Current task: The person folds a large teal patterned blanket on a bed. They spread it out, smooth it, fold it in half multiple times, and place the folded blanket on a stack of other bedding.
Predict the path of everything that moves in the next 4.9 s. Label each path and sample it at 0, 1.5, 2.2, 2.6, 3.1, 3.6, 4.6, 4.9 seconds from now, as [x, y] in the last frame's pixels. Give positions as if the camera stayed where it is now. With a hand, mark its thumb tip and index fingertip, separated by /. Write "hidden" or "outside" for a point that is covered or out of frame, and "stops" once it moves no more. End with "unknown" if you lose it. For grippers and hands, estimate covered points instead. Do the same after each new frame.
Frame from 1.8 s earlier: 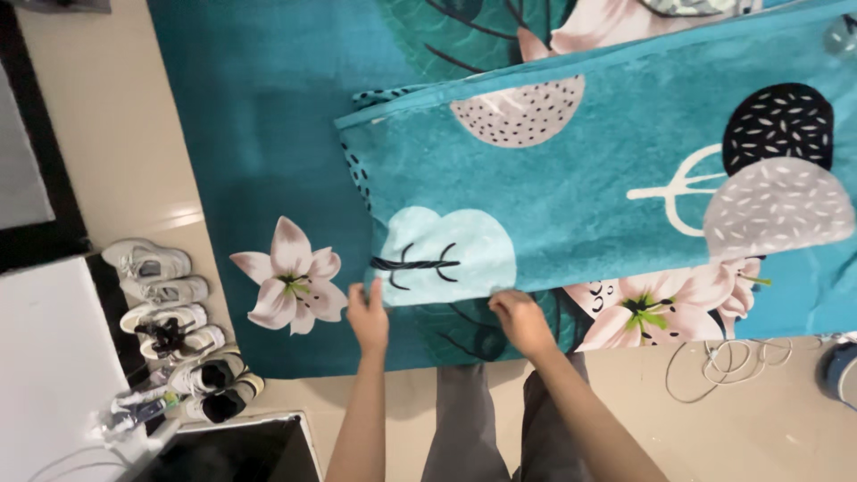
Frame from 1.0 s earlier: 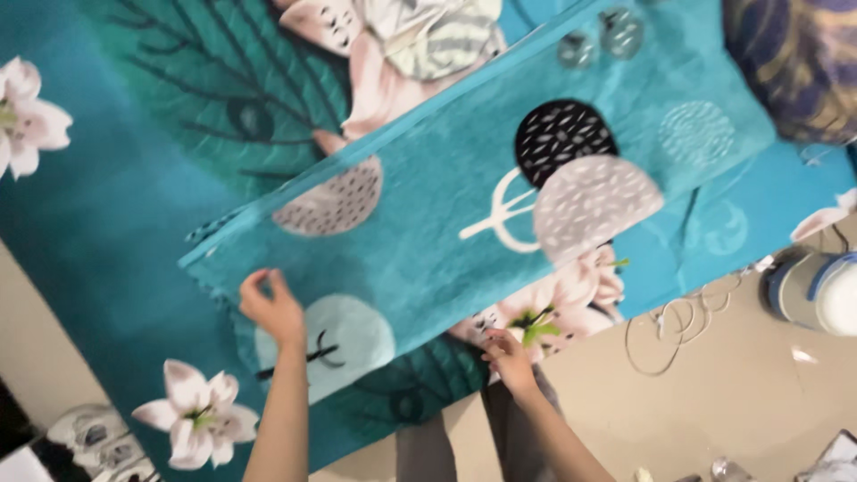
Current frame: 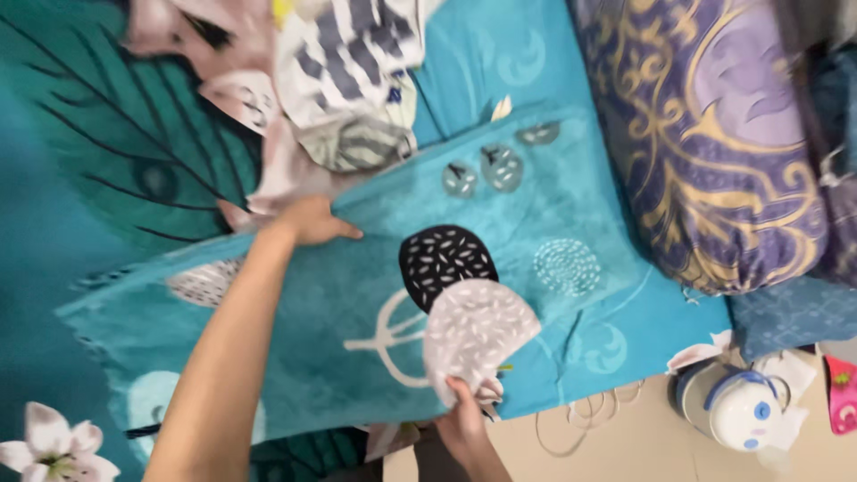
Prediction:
teal patterned fleece blanket: [382, 301] outside [259, 297] [293, 301] [242, 305] [247, 281] [252, 295] [233, 259]
right hand: [451, 380]/[441, 369] outside/[32, 233] [356, 400]/[366, 385] [356, 339]/[373, 339] [244, 202]/[268, 192] [255, 232]/[294, 201] [301, 348]/[329, 336] [286, 335]/[311, 319]

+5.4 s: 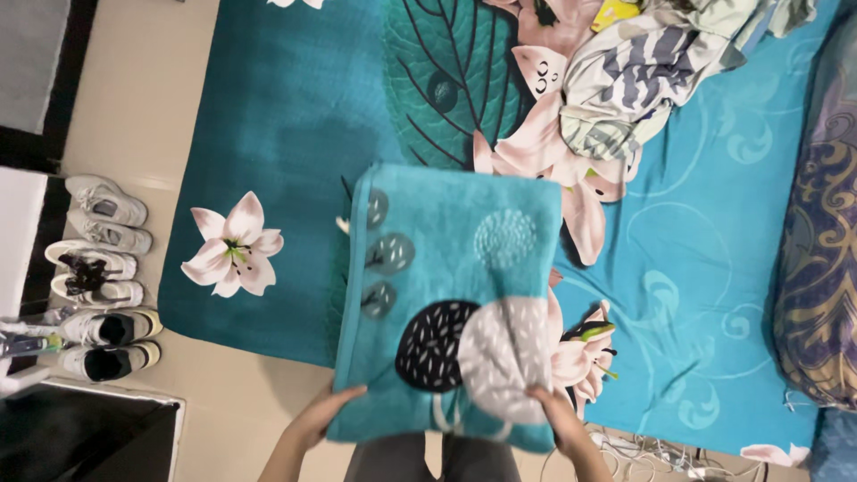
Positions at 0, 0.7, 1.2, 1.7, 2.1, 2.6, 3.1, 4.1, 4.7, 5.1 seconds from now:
teal patterned fleece blanket: [449, 305] [465, 242] [450, 223] [453, 229] [450, 246] [510, 334] [640, 480] [826, 450] outside outside
left hand: [363, 385]/[357, 377] [349, 211]/[355, 214] [454, 256]/[437, 190] [456, 259]/[434, 200] [412, 261]/[392, 228] [409, 317]/[403, 285] outside [818, 463]/[788, 408] outside outside
right hand: [531, 389]/[524, 385] [582, 253]/[561, 250] [460, 250]/[491, 198] [443, 201]/[451, 157] [437, 235]/[455, 210] [559, 347]/[552, 327] outside outside outside outside

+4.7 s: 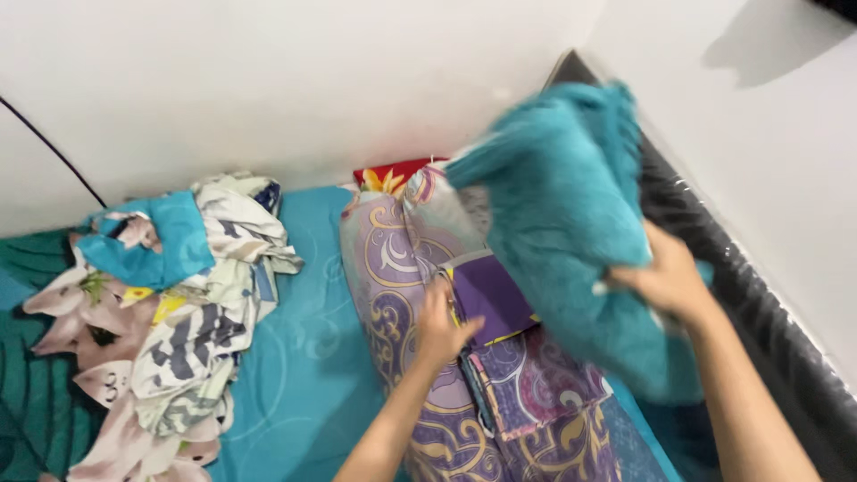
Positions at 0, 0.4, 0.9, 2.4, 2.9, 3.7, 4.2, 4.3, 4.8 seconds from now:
teal patterned fleece blanket: [583, 234] [529, 221] [495, 221] [432, 212] stops
blue floral pillowcase: [147, 244] [147, 244] [147, 244] [147, 244] [147, 244] [184, 275] [173, 371] [149, 384] outside
left hand: [478, 325]/[441, 285] [466, 242]/[422, 211] [458, 274]/[452, 244] outside outside outside outside/[96, 466] outside outside
right hand: [611, 278]/[609, 230] [548, 194]/[514, 178] [506, 267]/[504, 234] outside [255, 459]/[251, 448] [240, 335]/[245, 341] outside outside outside

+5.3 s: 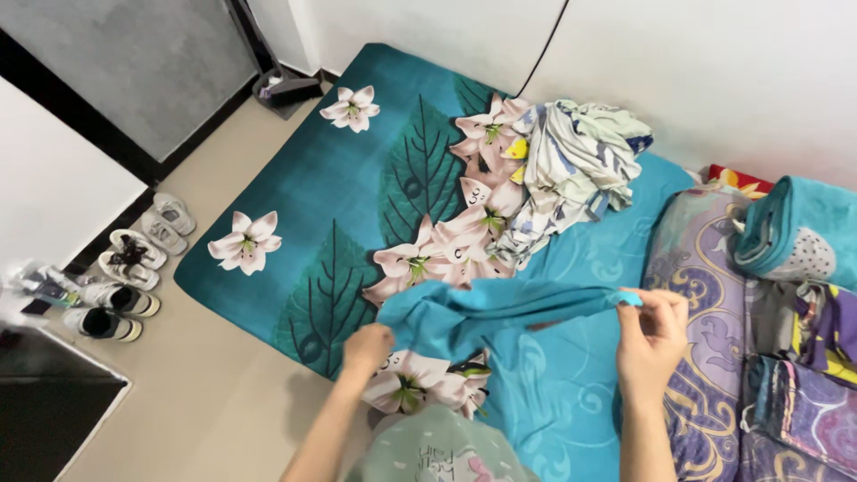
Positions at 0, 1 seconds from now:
blue floral pillowcase: [485, 311] [453, 366]
left hand: [393, 338]/[396, 338] [399, 301]/[396, 290]
right hand: [618, 298]/[620, 293] [557, 388]/[568, 366]

